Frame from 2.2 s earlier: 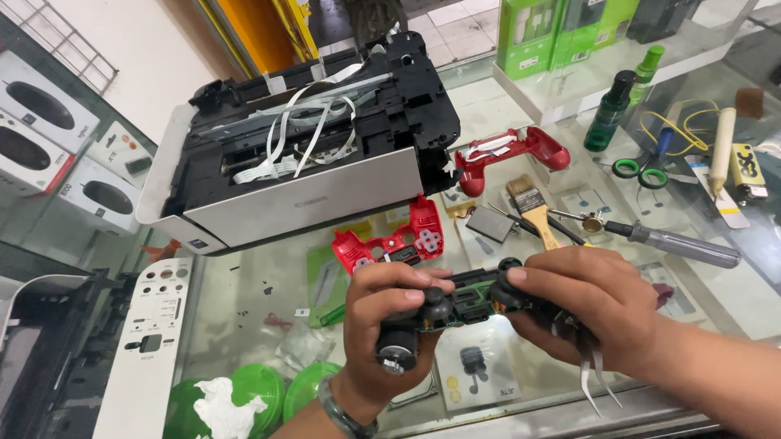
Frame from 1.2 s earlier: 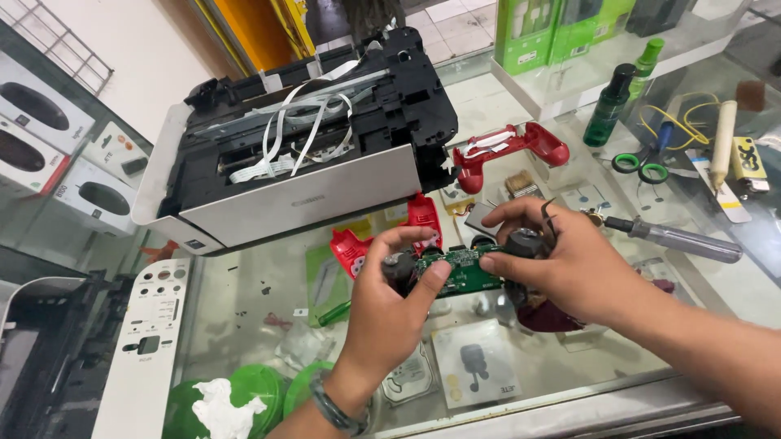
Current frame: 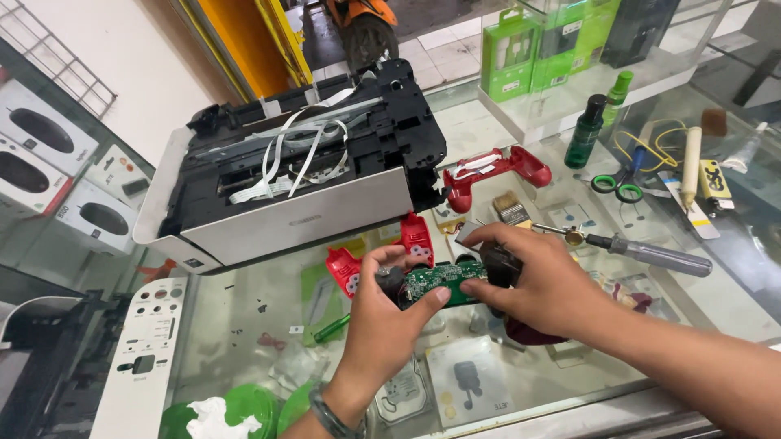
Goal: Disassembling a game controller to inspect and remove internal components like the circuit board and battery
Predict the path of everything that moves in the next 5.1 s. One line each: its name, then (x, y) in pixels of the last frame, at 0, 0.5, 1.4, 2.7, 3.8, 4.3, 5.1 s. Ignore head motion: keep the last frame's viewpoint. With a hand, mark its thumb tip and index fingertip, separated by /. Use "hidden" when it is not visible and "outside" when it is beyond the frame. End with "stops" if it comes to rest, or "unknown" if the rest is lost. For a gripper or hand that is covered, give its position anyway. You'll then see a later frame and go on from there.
game controller inner assembly with green circuit board: (445, 284) (444, 284) (445, 275) (437, 262) (430, 280) (441, 301) (439, 305)
curved metal tweezers: hidden hidden (515, 224) (512, 254) hidden hidden (530, 276)
left hand: (443, 289)/(405, 254) (437, 288)/(404, 252) (432, 283)/(405, 253) (438, 282)/(411, 248) (440, 283)/(397, 247) (453, 315)/(407, 258) (446, 314)/(407, 248)
right hand: (466, 288)/(467, 247) (465, 290)/(464, 241) (468, 261)/(472, 238) (464, 273)/(464, 248) (461, 316)/(456, 271) (486, 288)/(469, 286) (485, 307)/(464, 294)

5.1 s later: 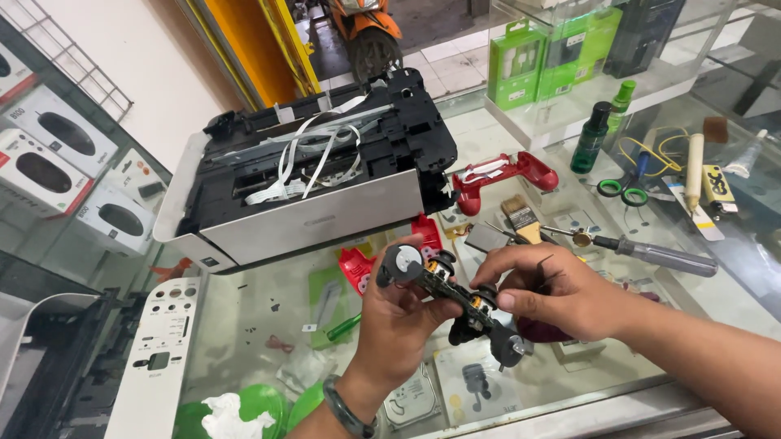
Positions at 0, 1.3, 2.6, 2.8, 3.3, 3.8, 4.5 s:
game controller inner assembly with green circuit board: (454, 299) (438, 302) (461, 343) (462, 342) (476, 343) stops
curved metal tweezers: (543, 271) hidden (527, 324) (539, 338) (557, 378) (559, 383) (577, 332)
left hand: (462, 307)/(423, 244) (448, 311)/(427, 282) (453, 334)/(452, 330) (449, 331)/(450, 330) (466, 358)/(475, 365) (468, 368)/(479, 376) (466, 354)/(470, 362)
right hand: (500, 301)/(478, 289) (491, 322)/(483, 266) (504, 314)/(495, 281) (501, 316)/(504, 289) (519, 361)/(501, 349) (513, 358)/(503, 349) (537, 331)/(519, 322)

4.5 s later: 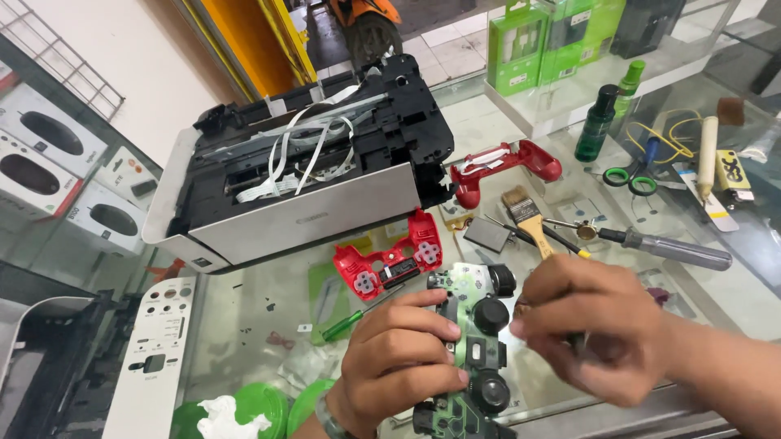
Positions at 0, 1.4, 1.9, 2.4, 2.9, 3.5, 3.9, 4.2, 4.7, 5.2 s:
game controller inner assembly with green circuit board: (470, 349) (387, 257) (424, 265) (325, 240) (372, 261) (461, 329) (454, 324) (410, 300) (406, 261) (455, 284)
gray rectangular battery pack: (487, 234) (487, 234) (486, 235) (482, 237) (477, 210) (511, 244) (511, 227) (512, 226) (508, 247) (495, 269)
curved metal tweezers: (577, 345) hidden (493, 303) stops
left hand: (459, 364)/(464, 372) (399, 263)/(366, 246) (423, 264)/(417, 249) (323, 247)/(308, 215) (371, 270)/(355, 236) (450, 331)/(466, 344) (438, 316)/(448, 326) (396, 296)/(393, 291) (402, 261)/(382, 230) (451, 284)/(441, 251)
right hand: (537, 337)/(517, 328) (510, 238)/(493, 224) (482, 250)/(486, 227) (492, 255)/(492, 225) (500, 222)/(486, 209) (521, 266)/(534, 239) (534, 236)/(534, 186) (535, 237)/(543, 196) (532, 251)/(533, 198) (516, 259)/(518, 226)

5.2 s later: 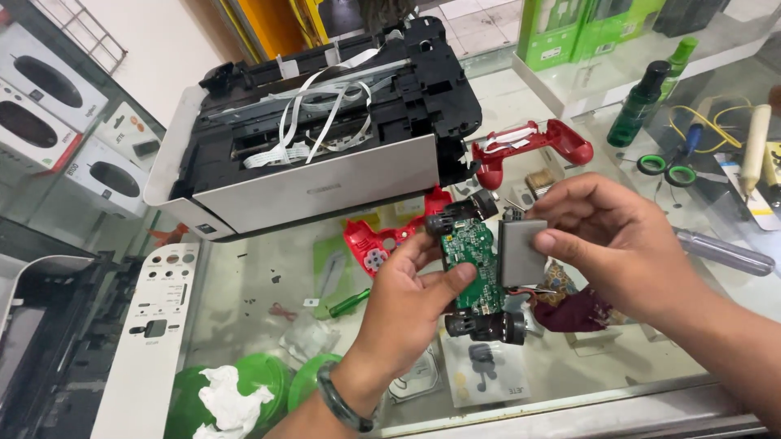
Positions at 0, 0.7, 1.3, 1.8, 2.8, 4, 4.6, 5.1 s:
game controller inner assembly with green circuit board: (472, 266) (459, 261) (446, 268) (455, 277) (488, 293) (490, 282) stops
gray rectangular battery pack: (522, 252) (512, 263) (519, 289) (594, 234) (544, 272) (543, 267) (542, 273) (543, 274)
left hand: (470, 266)/(459, 230) (455, 258)/(443, 222) (450, 258)/(438, 228) (464, 269)/(444, 237) (500, 297)/(482, 254) (490, 294)/(478, 249) (471, 269)/(475, 255) (471, 267)/(472, 256)
right hand: (541, 243)/(544, 209) (545, 272)/(549, 216) (566, 314)/(558, 312) (599, 244)/(641, 223) (500, 274)/(504, 285) (497, 274)/(505, 285) (491, 283)/(516, 295) (494, 281)/(521, 289)

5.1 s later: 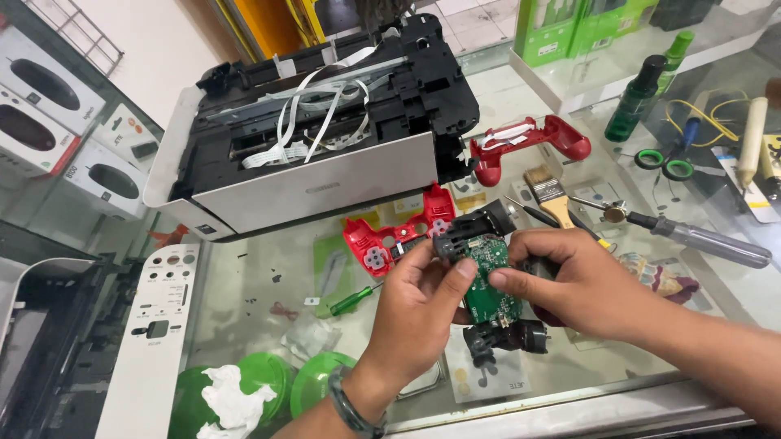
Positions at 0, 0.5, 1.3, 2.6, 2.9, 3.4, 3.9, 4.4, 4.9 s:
game controller inner assembly with green circuit board: (489, 280) (478, 266) (477, 271) (454, 249) (468, 257) (467, 256) (466, 256) (462, 252) (462, 247)
gray rectangular battery pack: (542, 268) (543, 263) (538, 266) (543, 218) (556, 249) (550, 201) (511, 238) (495, 248) (511, 241)
left hand: (469, 262)/(471, 251) (472, 268)/(464, 232) (489, 280)/(454, 234) (463, 255)/(446, 218) (474, 264)/(458, 222) (476, 262)/(456, 229) (471, 258)/(451, 224) (470, 259)/(447, 219) (463, 253)/(445, 221)
right hand: (493, 276)/(520, 284) (499, 277)/(508, 276) (496, 279)/(509, 280) (552, 229)/(570, 183) (591, 249)/(602, 207) (577, 214)/(569, 182) (539, 245)/(551, 227) (510, 264)/(522, 245) (526, 256)/(529, 237)

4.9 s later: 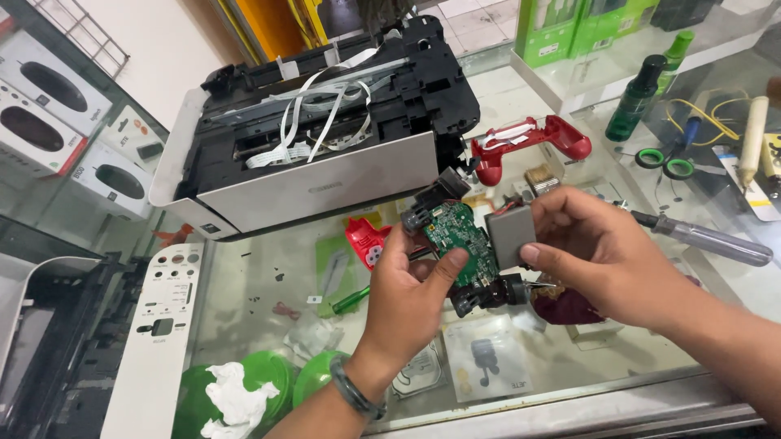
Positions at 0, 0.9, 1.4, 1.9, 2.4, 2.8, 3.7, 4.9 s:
game controller inner assembly with green circuit board: (463, 244) (474, 260) (475, 262) (474, 279) (476, 274) (478, 256) (479, 249) (478, 246)
gray rectangular battery pack: (511, 238) (550, 230) (555, 238) (579, 261) (567, 254) (560, 234) (509, 253) (496, 252)
left hand: (463, 249)/(446, 218) (469, 264)/(454, 221) (471, 270)/(455, 222) (469, 281)/(450, 233) (467, 269)/(460, 230) (472, 266)/(455, 222) (477, 271)/(465, 234) (474, 263)/(459, 227)
right hand: (526, 252)/(529, 234) (546, 256)/(562, 233) (544, 264)/(562, 245) (564, 272)/(582, 252) (552, 278)/(574, 260) (559, 261)/(562, 227) (523, 264)/(524, 243) (516, 260)/(512, 231)

